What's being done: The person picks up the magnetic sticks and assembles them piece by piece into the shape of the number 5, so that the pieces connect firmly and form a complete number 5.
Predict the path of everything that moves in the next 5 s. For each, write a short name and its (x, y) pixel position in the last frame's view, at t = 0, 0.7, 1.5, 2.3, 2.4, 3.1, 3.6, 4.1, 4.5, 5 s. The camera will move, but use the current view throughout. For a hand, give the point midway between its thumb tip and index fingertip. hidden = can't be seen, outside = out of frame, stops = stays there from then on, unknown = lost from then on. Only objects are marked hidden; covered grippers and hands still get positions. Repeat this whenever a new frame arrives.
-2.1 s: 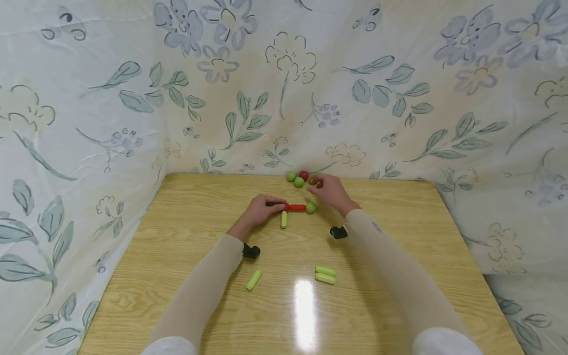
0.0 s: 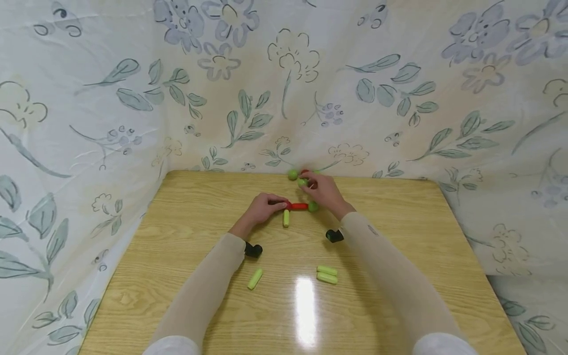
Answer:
green magnetic ball: (303, 183) (304, 193) (299, 215) (290, 236) (290, 236) (287, 234) stops
right hand: (302, 183) (306, 194) (301, 217) (293, 237) (292, 237) (291, 235) (291, 235) (293, 232) (303, 230) (318, 244)

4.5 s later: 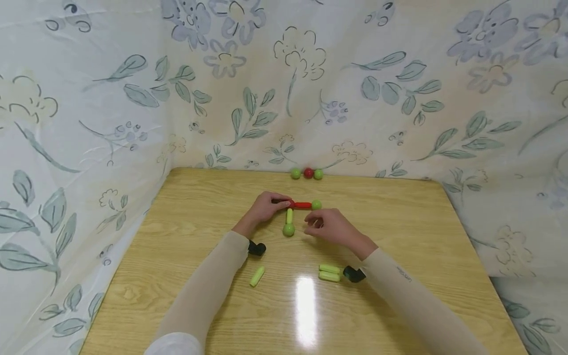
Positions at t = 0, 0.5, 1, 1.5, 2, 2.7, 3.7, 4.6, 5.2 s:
light green magnetic stick: (329, 268) (329, 268) (329, 268) (329, 268) (329, 268) (330, 258) (323, 238) (311, 230) (304, 229)
left hand: (293, 202) (292, 202) (289, 200) (284, 217) (288, 230) stops
right hand: (307, 229) (322, 242) (329, 253) (331, 263) (332, 266) (334, 260) (326, 240) (314, 232) (307, 230)

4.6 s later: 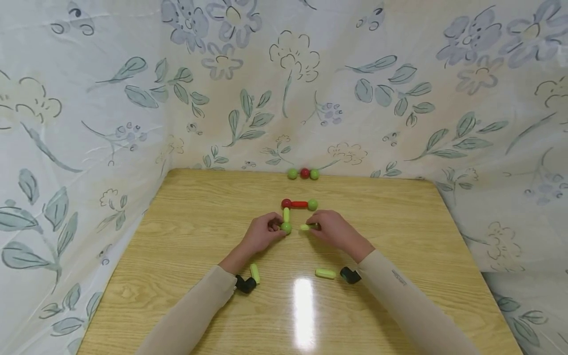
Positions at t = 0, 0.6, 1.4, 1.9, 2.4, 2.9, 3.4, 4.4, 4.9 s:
right hand: (310, 230) (303, 229) (301, 229) (302, 228) (310, 214) (323, 185) (324, 177) (318, 177) (318, 181)

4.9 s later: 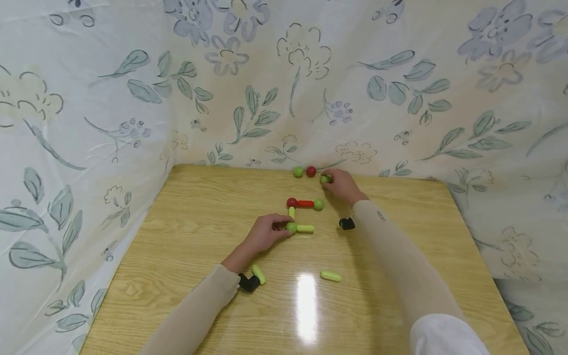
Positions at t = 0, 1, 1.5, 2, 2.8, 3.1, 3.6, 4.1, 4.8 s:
green magnetic ball: (325, 178) (333, 186) (334, 189) (334, 193) (332, 206) (329, 213) (324, 225) (321, 230) (320, 230)
right hand: (324, 180) (332, 186) (335, 190) (336, 193) (333, 206) (331, 213) (327, 225) (323, 231) (322, 230)

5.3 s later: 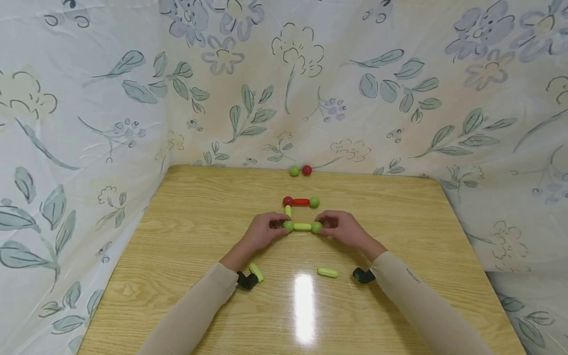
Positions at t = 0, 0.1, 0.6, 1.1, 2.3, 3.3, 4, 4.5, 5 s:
light green magnetic stick: (328, 272) (328, 272) (328, 272) (328, 272) (328, 268) (328, 270) (320, 258) (316, 246) (317, 243)
left hand: (292, 227) (292, 226) (291, 225) (304, 239) (324, 266) (331, 271) (324, 259) (319, 247) (319, 245)

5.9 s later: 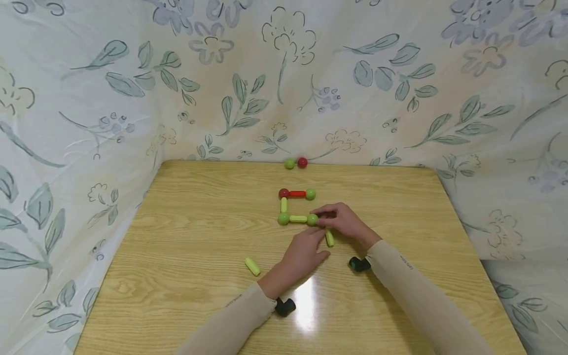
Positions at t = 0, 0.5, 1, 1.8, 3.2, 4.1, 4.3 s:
light green magnetic stick: (329, 238) (330, 238) (327, 244) (318, 238) (312, 232) stops
left hand: (329, 243) (333, 241) (332, 247) (320, 242) (314, 238) (314, 238) (313, 232)

